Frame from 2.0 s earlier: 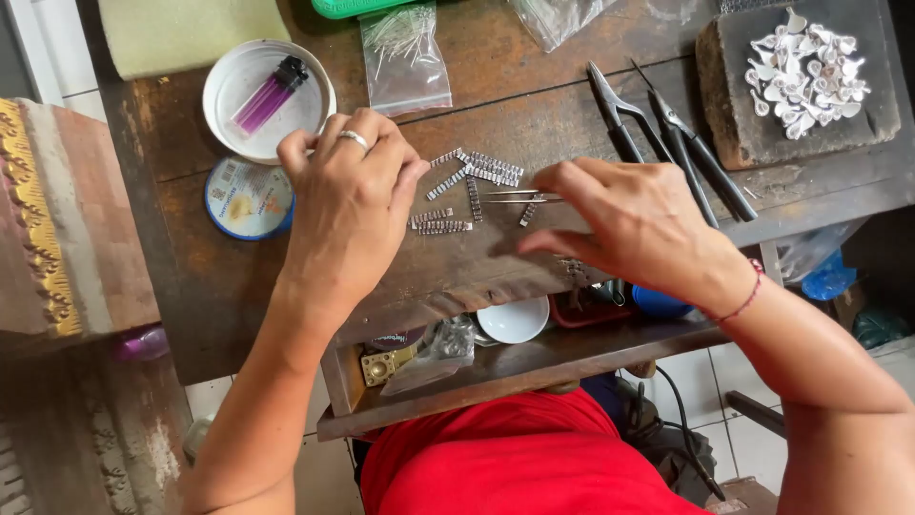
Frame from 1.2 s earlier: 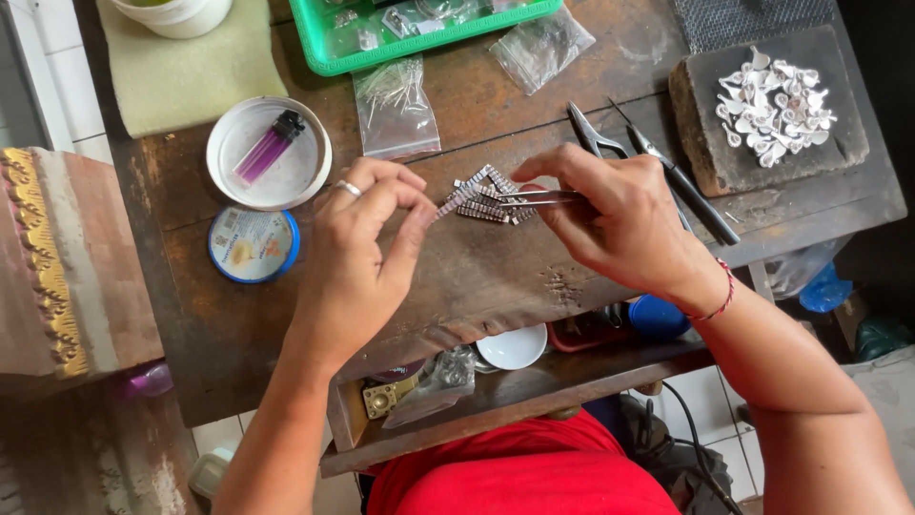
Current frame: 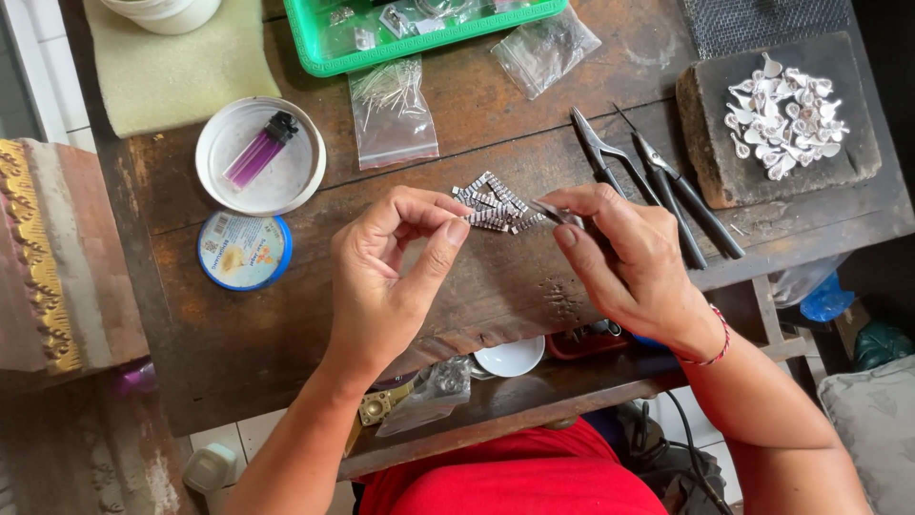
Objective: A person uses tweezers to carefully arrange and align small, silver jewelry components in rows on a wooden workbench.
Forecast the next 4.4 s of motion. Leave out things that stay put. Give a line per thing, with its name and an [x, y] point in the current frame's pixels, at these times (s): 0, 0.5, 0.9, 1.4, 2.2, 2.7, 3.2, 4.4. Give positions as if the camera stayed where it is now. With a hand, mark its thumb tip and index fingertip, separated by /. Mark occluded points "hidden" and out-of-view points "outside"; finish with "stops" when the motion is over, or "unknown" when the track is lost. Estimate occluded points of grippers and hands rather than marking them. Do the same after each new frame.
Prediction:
metal tweezers: [562, 217] [544, 229] [539, 235] [542, 241] [537, 248] [535, 247] [535, 255] [544, 251]
segmented silver strip: [486, 216] [490, 224] [490, 227] [487, 234] [494, 241] [491, 242] [493, 251] [489, 250]
left hand: [459, 226]/[456, 236] [465, 232]/[453, 242] [473, 236]/[465, 246] [463, 239]/[454, 252] [482, 246]/[473, 263] [476, 245]/[464, 262] [471, 245]/[462, 262] [469, 238]/[458, 253]
right hand: [564, 229]/[548, 200] [551, 243]/[514, 208] [551, 250]/[509, 214] [544, 254]/[509, 227] [543, 260]/[509, 232] [541, 261]/[511, 229] [534, 271]/[512, 238] [528, 271]/[510, 226]

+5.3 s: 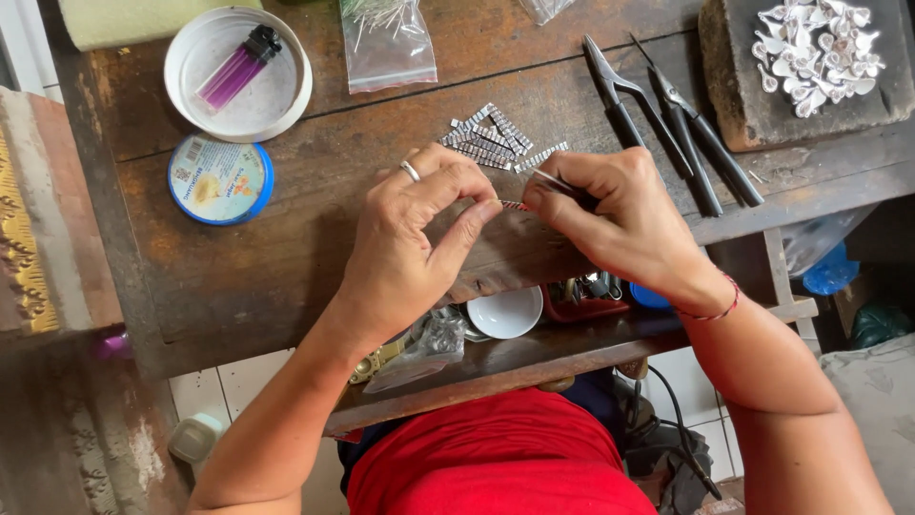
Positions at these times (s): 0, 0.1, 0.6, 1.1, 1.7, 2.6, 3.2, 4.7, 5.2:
metal tweezers: [563, 186] [572, 177] [515, 189] [510, 198] [516, 193] [521, 195] [548, 174] [543, 225] [539, 230]
segmented silver strip: [513, 206] [520, 207] [475, 187] [478, 190] [483, 185] [484, 187] [504, 185] [506, 203] [506, 206]
left hand: [494, 198]/[491, 209] [502, 207]/[500, 213] [458, 185]/[446, 201] [461, 183]/[452, 197] [466, 184]/[454, 195] [473, 189]/[475, 190] [478, 186]/[474, 194] [492, 206]/[487, 217] [493, 215]/[487, 224]
right hand: [530, 189]/[569, 224] [534, 188]/[556, 221] [524, 203]/[487, 172] [519, 206]/[497, 183] [527, 203]/[505, 181] [526, 209]/[503, 179] [541, 181]/[532, 165] [533, 207]/[537, 214] [530, 212]/[537, 219]

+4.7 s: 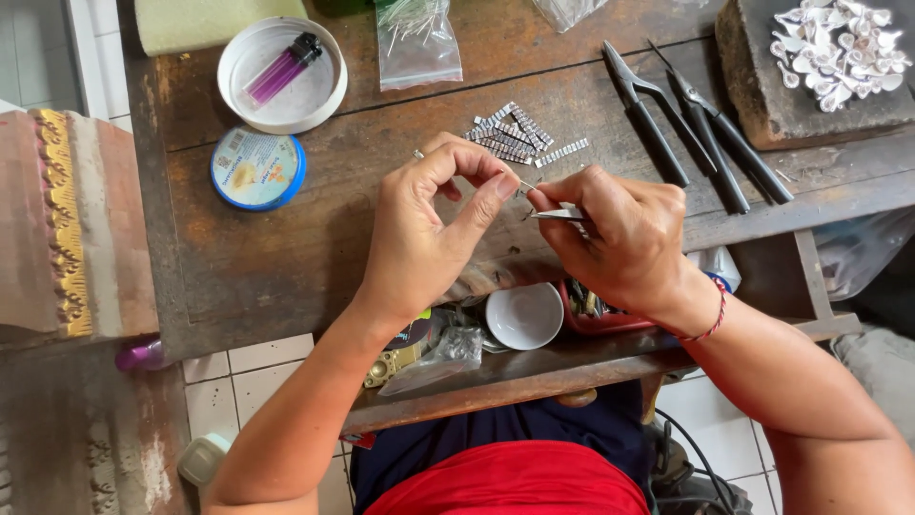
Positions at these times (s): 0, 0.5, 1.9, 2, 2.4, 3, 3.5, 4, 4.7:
metal tweezers: [563, 215] [560, 219] [573, 203] [570, 209] [567, 214] [595, 194] [574, 189] [548, 184] [537, 229]
segmented silver strip: [526, 186] [526, 188] [522, 186] [520, 186] [521, 186] [526, 186] [526, 189] [523, 182] [507, 189]
right hand: [554, 198]/[557, 202] [551, 201]/[558, 207] [546, 201]/[550, 208] [542, 204]/[553, 207] [554, 204]/[546, 204] [549, 194]/[558, 219] [543, 201]/[555, 222] [543, 189]/[552, 193] [529, 199]/[539, 208]

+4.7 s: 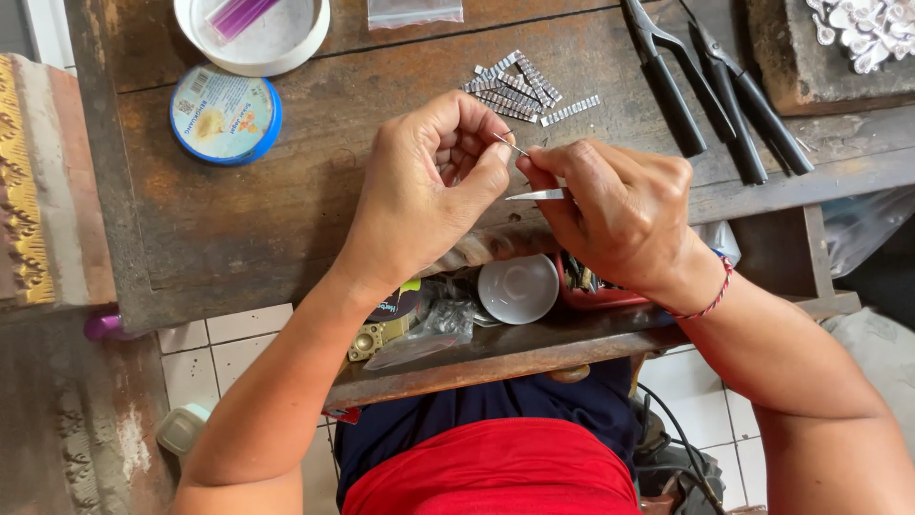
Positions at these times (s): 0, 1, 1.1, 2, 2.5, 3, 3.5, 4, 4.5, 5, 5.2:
metal tweezers: [543, 195] [523, 213] [521, 216] [562, 138] [512, 268] [499, 194] [553, 148] [564, 151] [557, 155] [552, 168] [560, 158]
segmented silver strip: [513, 147] [513, 154] [510, 155] [519, 130] [490, 133] [493, 135] [510, 146] [506, 162] [480, 141] [455, 122] [446, 115]
black wire scraps: hidden hidden hidden hidden [521, 163] hidden hidden hidden [519, 139] [522, 155] [510, 156]
left hand: [507, 147]/[507, 154] [507, 158]/[506, 162] [500, 159]/[502, 164] [510, 146]/[527, 113] [458, 109]/[458, 138] [465, 111]/[464, 139] [505, 135]/[500, 148] [471, 157]/[481, 164] [448, 112]/[460, 75] [447, 140]/[514, 130] [443, 137]/[500, 117]
right hand: [537, 160]/[547, 171] [537, 163]/[559, 190] [536, 168]/[544, 181] [549, 146]/[569, 152] [510, 240]/[504, 234] [513, 166]/[486, 162] [547, 145]/[523, 139] [561, 155]/[531, 146] [553, 151]/[551, 145] [577, 156]/[529, 140] [584, 145]/[538, 133]

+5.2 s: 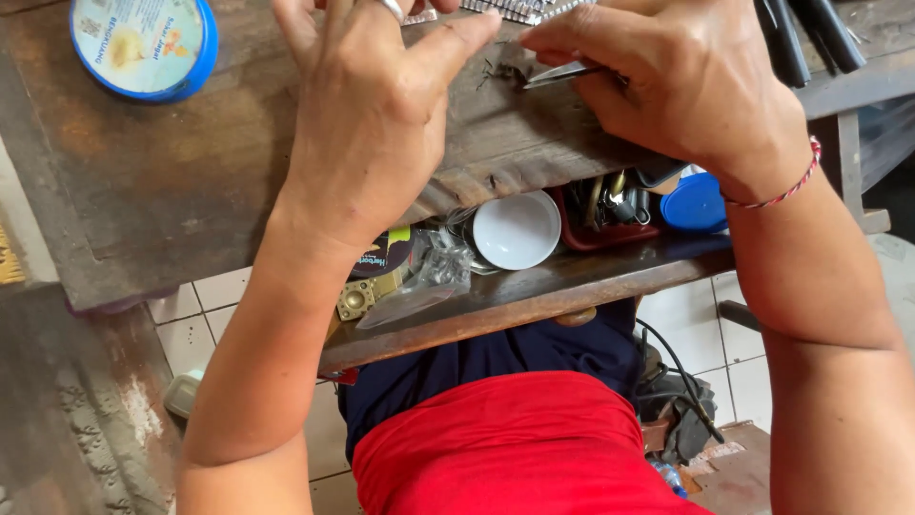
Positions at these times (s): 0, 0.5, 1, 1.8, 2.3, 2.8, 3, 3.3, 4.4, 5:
metal tweezers: [562, 72] [563, 126] [538, 172] hidden hidden [593, 12] [590, 29] outside outside outside
segmented silver strip: [420, 17] [401, 18] [407, 23] [416, 31] [414, 16] hidden hidden hidden hidden hidden
segmented silver strip: [560, 9] [560, 9] [560, 9] [560, 9] [560, 9] [573, 5] [568, 18] outside outside outside
left hand: [419, 49]/[488, 16] [411, 53]/outside [403, 27]/outside [392, 30]/outside [403, 27]/outside [502, 91]/[499, 14] [534, 62]/[515, 27] outside outside outside
right hand: [591, 53]/[534, 41] [546, 72]/[531, 81] [509, 134]/[510, 113] [540, 216]/[499, 231] [501, 214]/[449, 202] [605, 24]/outside [615, 22]/[620, 10] outside outside outside

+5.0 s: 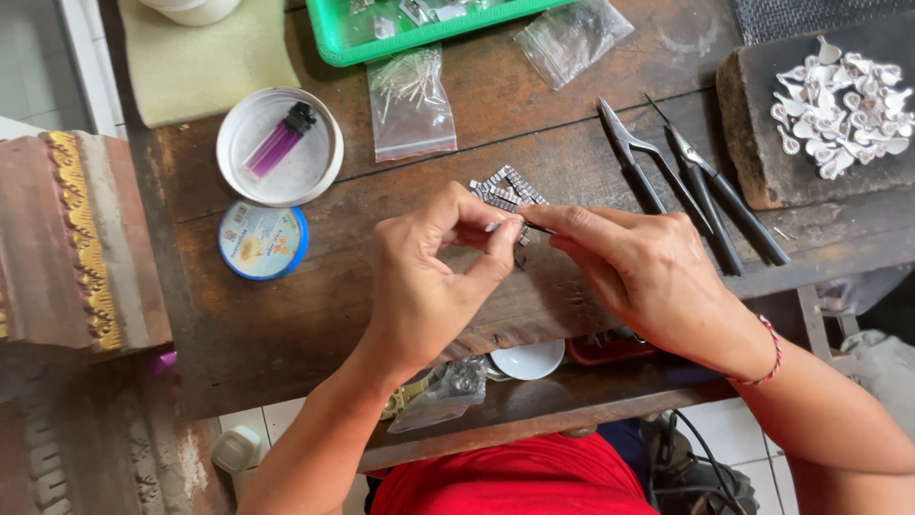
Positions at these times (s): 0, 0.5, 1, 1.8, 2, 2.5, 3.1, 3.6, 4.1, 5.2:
segmented silver strip: [503, 225] [501, 220] [518, 224] [525, 220] [529, 219] [523, 221] [529, 224] [538, 231] stops
left hand: [514, 226]/[501, 233] [510, 221]/[494, 228] [526, 228]/[512, 240] [510, 210]/[505, 229] [515, 217]/[517, 229] [510, 213]/[505, 229] [519, 221]/[517, 233] [524, 225]/[525, 241] stops
right hand: [564, 245]/[527, 213] [562, 251]/[530, 215] [563, 245]/[547, 227] [564, 239]/[548, 218] [565, 239]/[539, 207] [559, 244]/[539, 212] [559, 244]/[546, 217] [560, 241]/[549, 226] [556, 248]/[542, 229] [554, 239]/[541, 232]

